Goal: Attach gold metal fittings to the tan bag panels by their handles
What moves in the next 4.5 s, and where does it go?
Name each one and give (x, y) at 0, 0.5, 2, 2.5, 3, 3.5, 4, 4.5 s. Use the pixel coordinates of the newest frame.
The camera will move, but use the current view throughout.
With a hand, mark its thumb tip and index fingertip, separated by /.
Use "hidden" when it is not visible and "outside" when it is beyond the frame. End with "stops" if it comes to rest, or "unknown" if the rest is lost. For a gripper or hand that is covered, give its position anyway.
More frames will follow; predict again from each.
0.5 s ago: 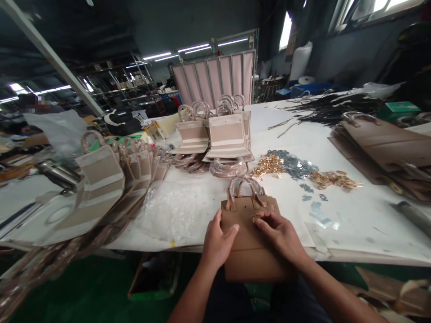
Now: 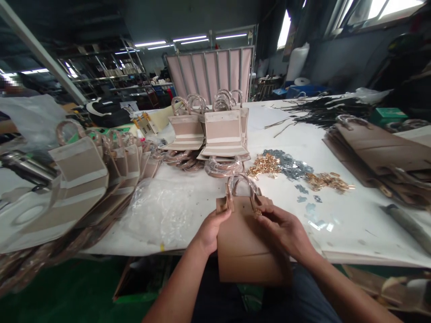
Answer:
tan bag panel with wrapped handles: (251, 240) (243, 239) (239, 239) (240, 238) (246, 231) (247, 233) (246, 236) (244, 238)
gold metal clasp: (257, 213) (246, 205) (239, 207) (241, 206) (242, 201) (244, 206) stops
right hand: (258, 215)/(256, 211) (247, 205)/(242, 205) (243, 207)/(237, 206) (246, 206)/(240, 207) (249, 205)/(241, 203) (246, 209)/(242, 208) stops

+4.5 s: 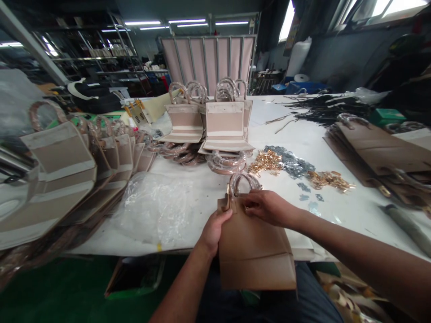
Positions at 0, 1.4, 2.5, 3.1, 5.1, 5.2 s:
tan bag panel with wrapped handles: (255, 242) (256, 233) (263, 254) (255, 252) hidden (270, 226)
gold metal clasp: (246, 207) (244, 205) hidden hidden hidden (259, 199)
small gold metal fitting: hidden hidden (246, 220) (235, 213) hidden (243, 204)
left hand: (233, 211)/(238, 206) (234, 208)/(221, 196) (229, 204)/(235, 209) (221, 214)/(225, 208) unknown
right hand: (250, 211)/(247, 211) (318, 187)/(314, 182) (246, 224)/(242, 212) (236, 217)/(233, 208) (337, 187)/(342, 185) (339, 190)/(343, 187)

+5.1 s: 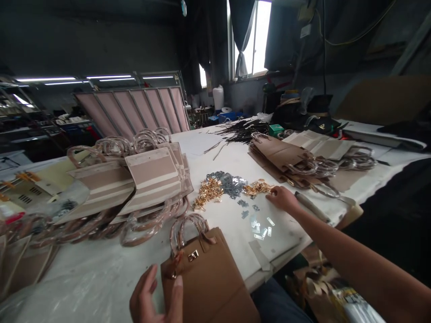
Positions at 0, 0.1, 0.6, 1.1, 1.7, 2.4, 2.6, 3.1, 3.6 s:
tan bag panel with wrapped handles: hidden (208, 289) (208, 305) outside (212, 312) outside outside outside outside
small gold metal fitting: hidden (269, 192) (257, 215) (206, 266) (219, 242) (219, 255) (218, 261) (220, 266) (223, 268)
right hand: (267, 196)/(270, 193) (270, 199)/(271, 194) (258, 220)/(261, 220) (207, 267)/(209, 270) (221, 244)/(224, 246) (224, 259)/(221, 256) (225, 266)/(222, 264) (228, 274)/(224, 268) (232, 274)/(224, 272)

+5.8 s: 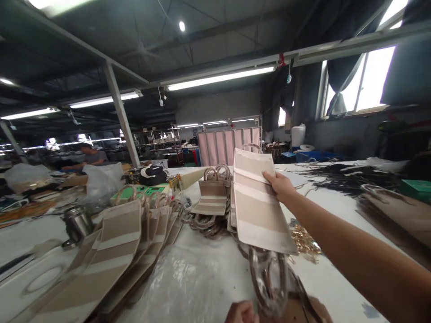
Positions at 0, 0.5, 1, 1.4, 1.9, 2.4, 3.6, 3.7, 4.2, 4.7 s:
tan bag panel with wrapped handles: (302, 312) (302, 312) outside outside outside outside stops
gold metal clasp: hidden hidden hidden hidden (318, 255) outside outside outside outside outside
right hand: (264, 173)/(264, 174) (272, 198)/(276, 193) outside/(319, 299) (326, 299)/(320, 287) (323, 261)/(316, 258) outside/(298, 308) outside outside outside outside

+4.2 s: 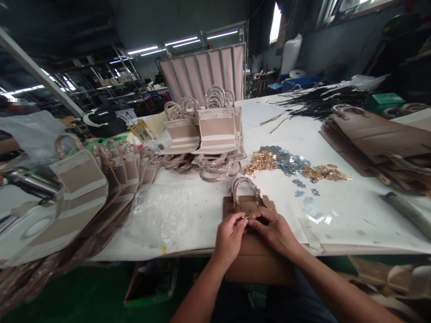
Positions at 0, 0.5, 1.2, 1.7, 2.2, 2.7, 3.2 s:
gold metal clasp: (246, 217) (248, 217) (248, 218) (255, 212) (261, 210) (254, 208) (250, 208)
left hand: (246, 219)/(247, 215) (247, 220)/(248, 217) (247, 222)/(248, 216) (234, 219)/(224, 206) (245, 216)/(248, 209) (238, 214)/(243, 209) (238, 214)/(242, 209)
right hand: (249, 219)/(249, 223) (252, 215)/(249, 217) (251, 221)/(247, 217) (260, 212)/(256, 211) (265, 210)/(260, 205) (256, 209)/(248, 206) (253, 211)/(244, 207)

